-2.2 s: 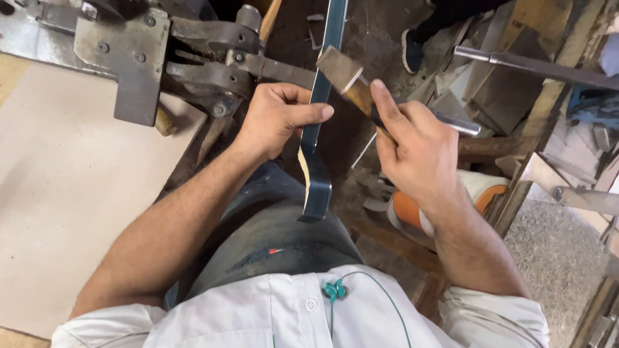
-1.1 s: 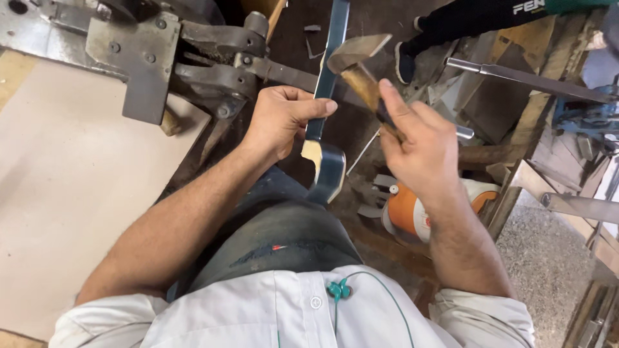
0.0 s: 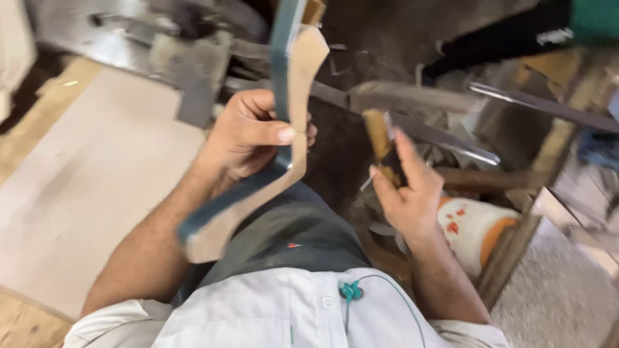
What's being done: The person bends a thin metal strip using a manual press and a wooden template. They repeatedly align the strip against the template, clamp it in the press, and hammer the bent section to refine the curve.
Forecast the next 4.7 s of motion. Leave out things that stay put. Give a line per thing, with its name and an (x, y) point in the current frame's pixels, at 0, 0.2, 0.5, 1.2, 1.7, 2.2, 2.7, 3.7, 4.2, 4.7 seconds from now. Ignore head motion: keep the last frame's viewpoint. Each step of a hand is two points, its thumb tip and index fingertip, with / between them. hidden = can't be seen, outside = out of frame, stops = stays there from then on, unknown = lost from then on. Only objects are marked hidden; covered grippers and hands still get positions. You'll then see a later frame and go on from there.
thin blue metal strip: (282, 150) (200, 178) (149, 211) (184, 165) (202, 194) (187, 212) (102, 205) (164, 166) (169, 163) (161, 167)
curved wooden template: (298, 155) (140, 212) (74, 253) (133, 183) (126, 196) (122, 211) (104, 261) stops
wooden-handled hammer: (379, 130) (295, 171) (218, 203) (177, 193) (130, 181) (130, 181) (145, 196) (192, 213) stops
long steel press lever: (411, 128) (411, 128) (411, 128) (411, 128) (411, 128) (411, 128) (411, 128) (451, 156) (451, 166) (451, 164)
left hand: (289, 137)/(298, 122) (190, 166)/(212, 141) (123, 191)/(159, 163) (178, 156)/(185, 130) (124, 132)/(131, 130) (139, 152)/(136, 143) (102, 158)/(93, 152) (175, 76)/(167, 73) (171, 78)/(168, 70) (170, 75)/(180, 61)
right hand: (375, 169)/(398, 131) (324, 191)/(316, 156) (267, 202)/(245, 181) (192, 167)/(209, 151) (206, 172)/(227, 164) (192, 194)/(214, 181) (207, 205)/(208, 191) (460, 177)/(470, 155) (463, 185)/(468, 160) (458, 181)/(463, 165)

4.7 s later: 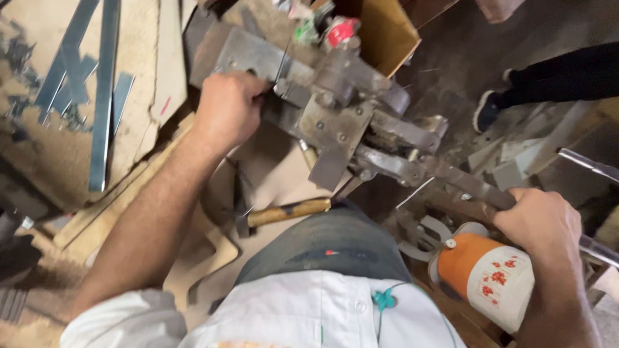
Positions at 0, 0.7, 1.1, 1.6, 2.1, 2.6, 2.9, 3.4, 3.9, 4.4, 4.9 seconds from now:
thin blue metal strip: (237, 174) (213, 166) (205, 168) (212, 186) (175, 220) (188, 200) (223, 192) (235, 188) (246, 178) (251, 176) (255, 173)
curved wooden template: (221, 244) (221, 244) (221, 244) (221, 244) (221, 244) (214, 215) (213, 207) (225, 194) (236, 182) (236, 182) (246, 178)
wooden-handled hammer: (279, 213) (279, 213) (279, 213) (279, 213) (262, 178) (252, 162) stops
long steel press lever: (503, 200) (507, 207) (508, 212) (472, 181) (420, 165) stops
left hand: (258, 97)/(268, 87) (251, 111)/(269, 100) (247, 112)/(270, 100) (240, 129)/(239, 110) (141, 196)/(145, 194) (195, 209)/(186, 218) (231, 216)/(236, 195) (245, 218)/(251, 200) (260, 212)/(261, 194) (265, 208)/(269, 196) (279, 210)/(278, 188)
right hand: (508, 218)/(514, 203) (483, 214)/(507, 210) (483, 217)/(510, 216) (439, 180)/(465, 153) (284, 185)/(293, 170) (257, 226)/(247, 198) (256, 215)/(242, 190) (266, 190)/(259, 180) (278, 182)/(270, 173) (263, 190)/(272, 178) (265, 179)/(284, 170)

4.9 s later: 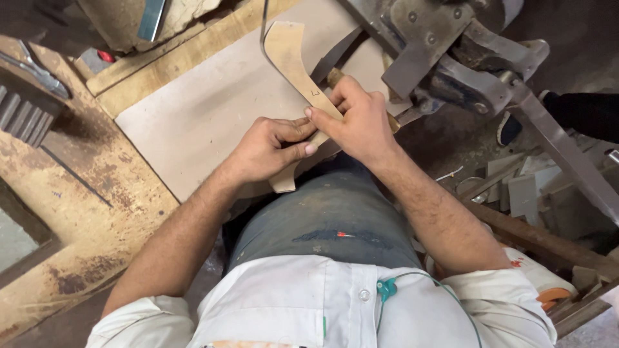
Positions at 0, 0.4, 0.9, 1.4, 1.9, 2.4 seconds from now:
thin blue metal strip: (302, 99) (314, 132) (304, 142) (301, 152) (297, 153) (263, 117)
curved wooden template: (324, 104) (329, 105) (310, 116) (315, 127) (313, 132) (280, 132)
left hand: (314, 151)/(321, 125) (255, 97)/(246, 77) (276, 65)/(272, 57) (276, 74)/(275, 76) (280, 86)/(277, 82) (261, 96)/(262, 93)
right hand: (311, 110)/(336, 107) (321, 112)/(342, 97) (315, 120)/(329, 94) (313, 134)/(338, 127) (310, 135)/(332, 130) (297, 133)/(309, 128)

